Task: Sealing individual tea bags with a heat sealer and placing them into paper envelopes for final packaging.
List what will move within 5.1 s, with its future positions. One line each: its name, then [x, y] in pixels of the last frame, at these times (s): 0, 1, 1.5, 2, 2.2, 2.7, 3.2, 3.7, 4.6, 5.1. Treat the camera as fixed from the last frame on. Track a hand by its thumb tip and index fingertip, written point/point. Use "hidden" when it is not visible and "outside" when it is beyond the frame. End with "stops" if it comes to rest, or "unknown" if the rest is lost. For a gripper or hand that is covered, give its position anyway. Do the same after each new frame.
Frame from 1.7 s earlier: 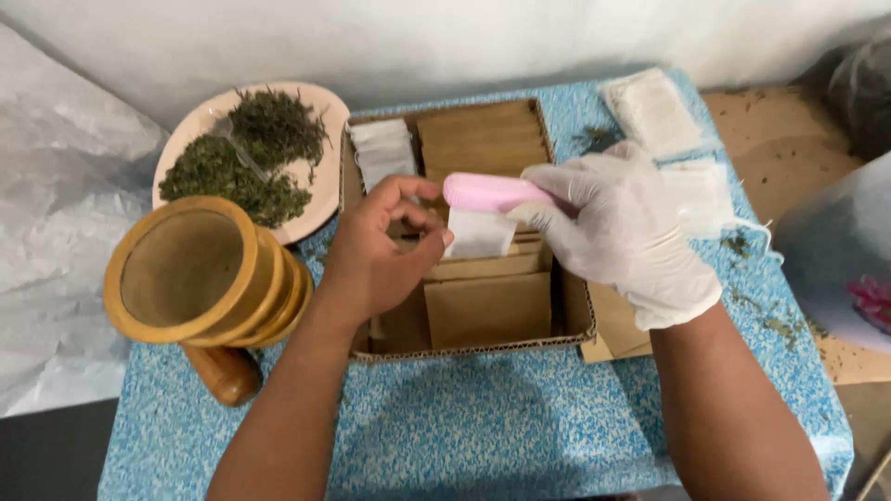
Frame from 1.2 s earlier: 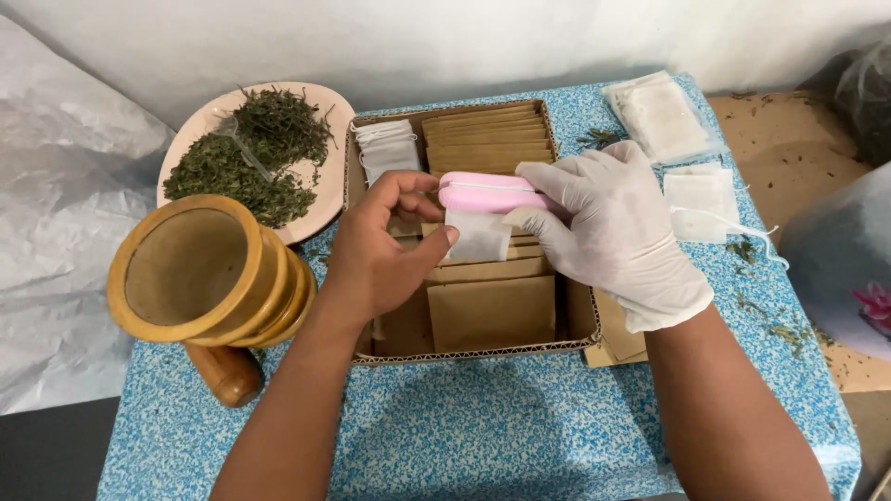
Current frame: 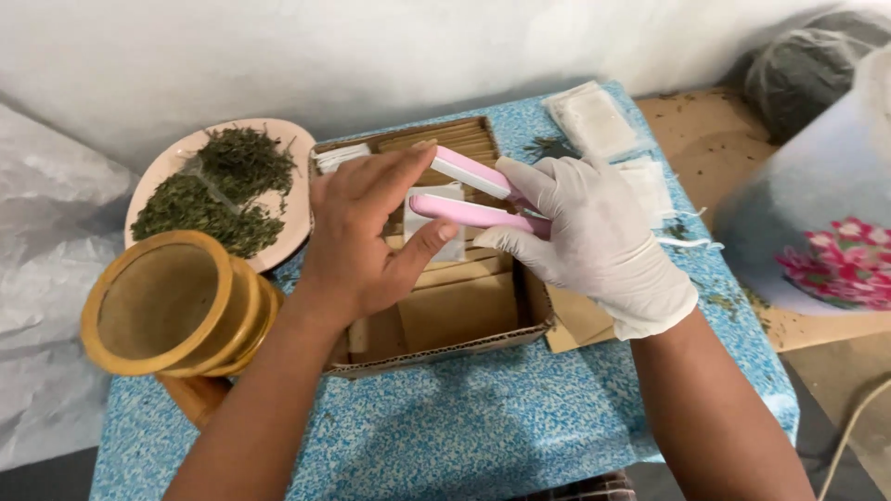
pink heat sealer: [501, 203] [680, 265] [676, 275] [684, 251] [689, 255] [682, 288] stops
brown paper envelope: [579, 315] [579, 315] [579, 315] [579, 315] [581, 317] [595, 276] [544, 206] [401, 230] [399, 206] [404, 184]
left hand: [451, 227]/[434, 153] [622, 267]/[640, 210] [611, 273]/[618, 222] [602, 262]/[595, 219] [583, 294]/[588, 234] [615, 238]/[606, 228] [519, 187]/[498, 162] [421, 305]/[385, 170] [434, 266]/[350, 155] [346, 208]/[350, 167]
right hand: [491, 224]/[494, 175] [653, 283]/[697, 257] [647, 285]/[692, 239] [631, 284]/[632, 246] [628, 286]/[630, 241] [625, 287]/[667, 220] [574, 210]/[574, 180] [417, 219]/[418, 181] [439, 201]/[439, 148] [447, 199]/[456, 122]

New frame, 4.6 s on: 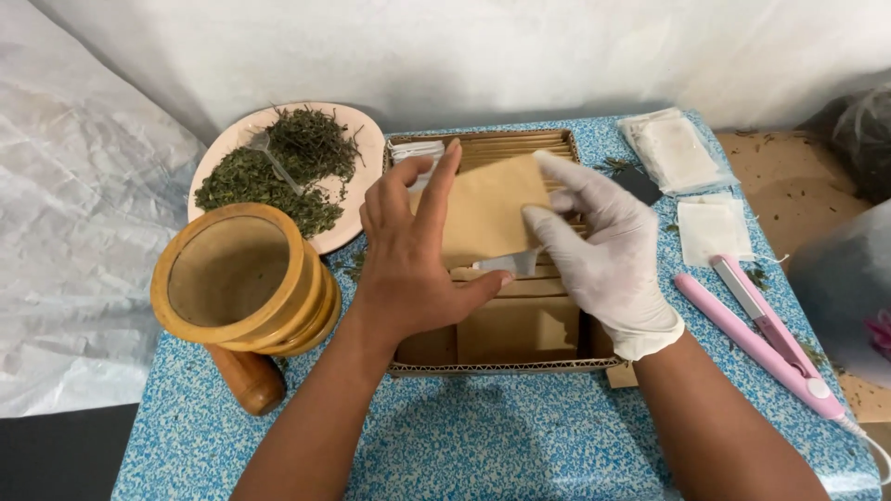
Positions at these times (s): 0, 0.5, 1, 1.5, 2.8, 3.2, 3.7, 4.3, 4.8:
brown paper envelope: [490, 210] [499, 189] [463, 234] [477, 256] [486, 239] [485, 239] [481, 242] [479, 223] [483, 220]
left hand: [513, 277]/[454, 152] [434, 205]/[439, 164] [423, 195]/[395, 161] [466, 249]/[453, 176] [495, 272]/[496, 201] [493, 269]/[493, 203] [489, 270]/[481, 189] [486, 250]/[469, 170] [498, 259]/[489, 180]
right hand: [531, 211]/[540, 157] [545, 210]/[568, 132] [516, 264]/[496, 212] [518, 224]/[528, 163] [517, 231]/[534, 158] [498, 242]/[513, 170] [484, 258]/[486, 193] [484, 228]/[476, 163] [498, 226]/[493, 168]

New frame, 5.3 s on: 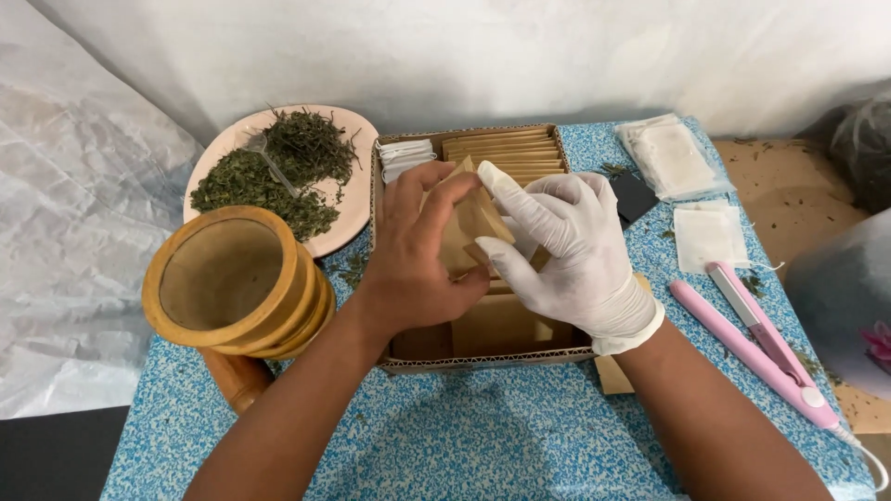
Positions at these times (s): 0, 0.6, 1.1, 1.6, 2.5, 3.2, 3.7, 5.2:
left hand: [483, 265]/[476, 184] [486, 260]/[502, 200] [476, 256]/[504, 203] [482, 269]/[491, 208] [490, 264]/[484, 195] [498, 264]/[466, 174] [497, 269]/[464, 170] [499, 262]/[460, 163]
right hand: [482, 237]/[488, 170] [519, 209]/[542, 136] [514, 215]/[532, 135] [519, 215]/[531, 134] [497, 229]/[510, 153] [500, 227]/[516, 141] [510, 224]/[528, 138] [500, 239]/[523, 141]

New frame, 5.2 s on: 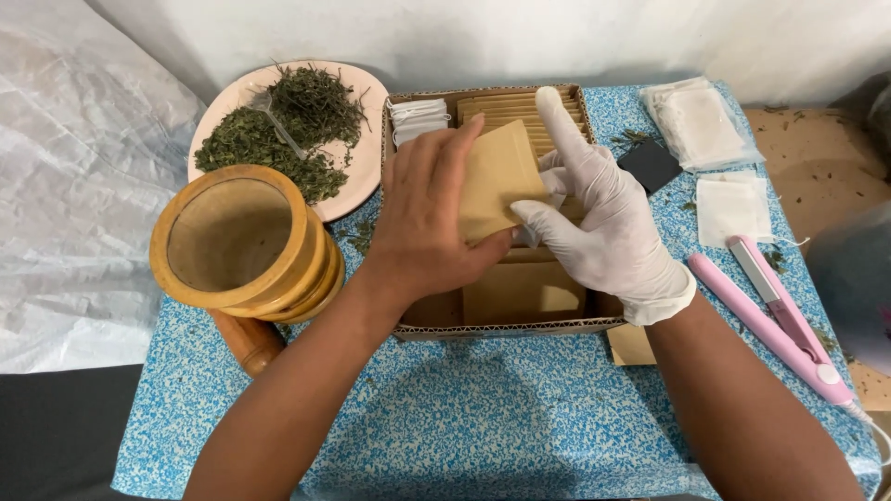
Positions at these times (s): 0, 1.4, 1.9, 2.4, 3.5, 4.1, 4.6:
brown paper envelope: [490, 184] [484, 201] stops
left hand: [516, 231]/[480, 123] [509, 246]/[498, 139] [506, 254]/[503, 147] [518, 251]/[499, 144] [515, 251]/[496, 136] [523, 249]/[515, 154] [508, 236]/[512, 174]
right hand: [518, 206]/[550, 101] [532, 213]/[547, 95] [513, 227]/[539, 117] [537, 207]/[538, 117] [537, 175]/[553, 117] [521, 196]/[542, 118] [528, 183]/[541, 117]

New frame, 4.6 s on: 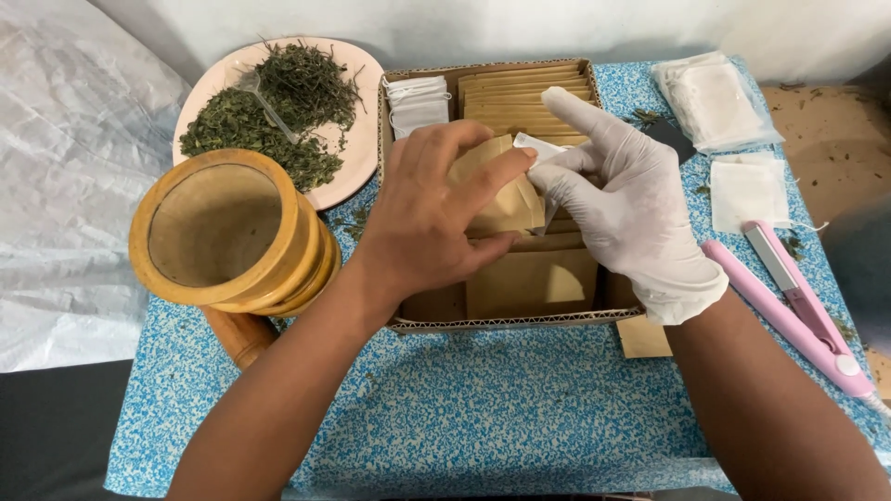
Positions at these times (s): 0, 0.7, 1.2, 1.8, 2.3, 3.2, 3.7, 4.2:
brown paper envelope: [493, 191] [494, 202] [494, 193] [496, 176] [501, 175] [498, 189] [498, 185] [497, 179]
left hand: [514, 224]/[520, 157] [517, 232]/[516, 146] [532, 227]/[513, 140] [515, 230]/[494, 110] [499, 237]/[491, 119] [490, 241]/[505, 137] [496, 236]/[497, 127] [529, 227]/[501, 125]
right hand: [537, 167]/[551, 94] [547, 186]/[541, 98] [510, 222]/[551, 93] [531, 190]/[559, 84] [562, 169]/[583, 60] [542, 201]/[543, 85] [540, 204]/[568, 64] [544, 175]/[565, 70]

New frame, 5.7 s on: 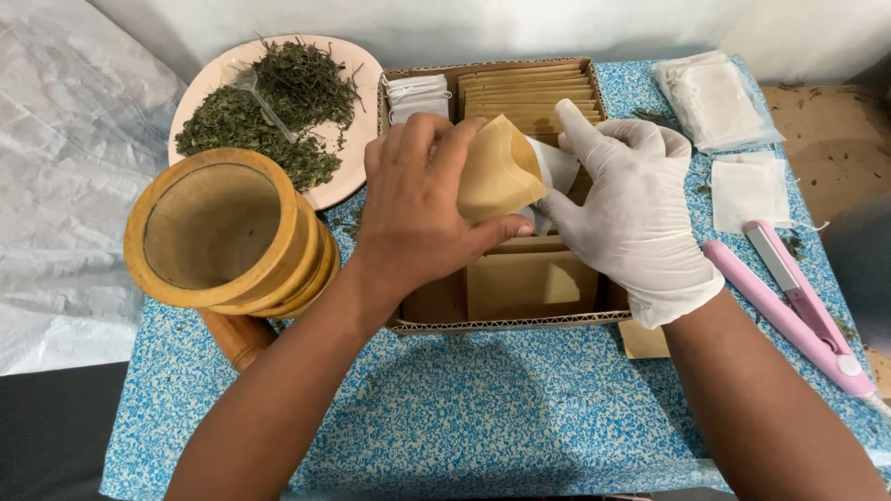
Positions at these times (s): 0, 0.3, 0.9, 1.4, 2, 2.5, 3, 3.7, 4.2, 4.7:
filled white tea bag: [550, 174] [554, 187] [563, 132] [561, 138] [558, 155] [534, 157] [535, 133] [531, 132] [547, 149] [560, 148]
left hand: [532, 230]/[481, 126] [533, 233]/[484, 129] [534, 228]/[483, 131] [534, 245]/[484, 134] [534, 249]/[487, 134] [532, 246]/[485, 139] [531, 236]/[473, 131] [530, 225]/[469, 132] [537, 238]/[487, 130] [516, 225]/[487, 124]
right hand: [545, 194]/[560, 111] [552, 181]/[552, 116] [594, 128]/[576, 113] [549, 156]/[612, 57] [540, 171]/[600, 62] [534, 155]/[530, 128] [545, 166]/[538, 120] [537, 180]/[532, 154] [572, 144]/[618, 57] [550, 169]/[595, 60]

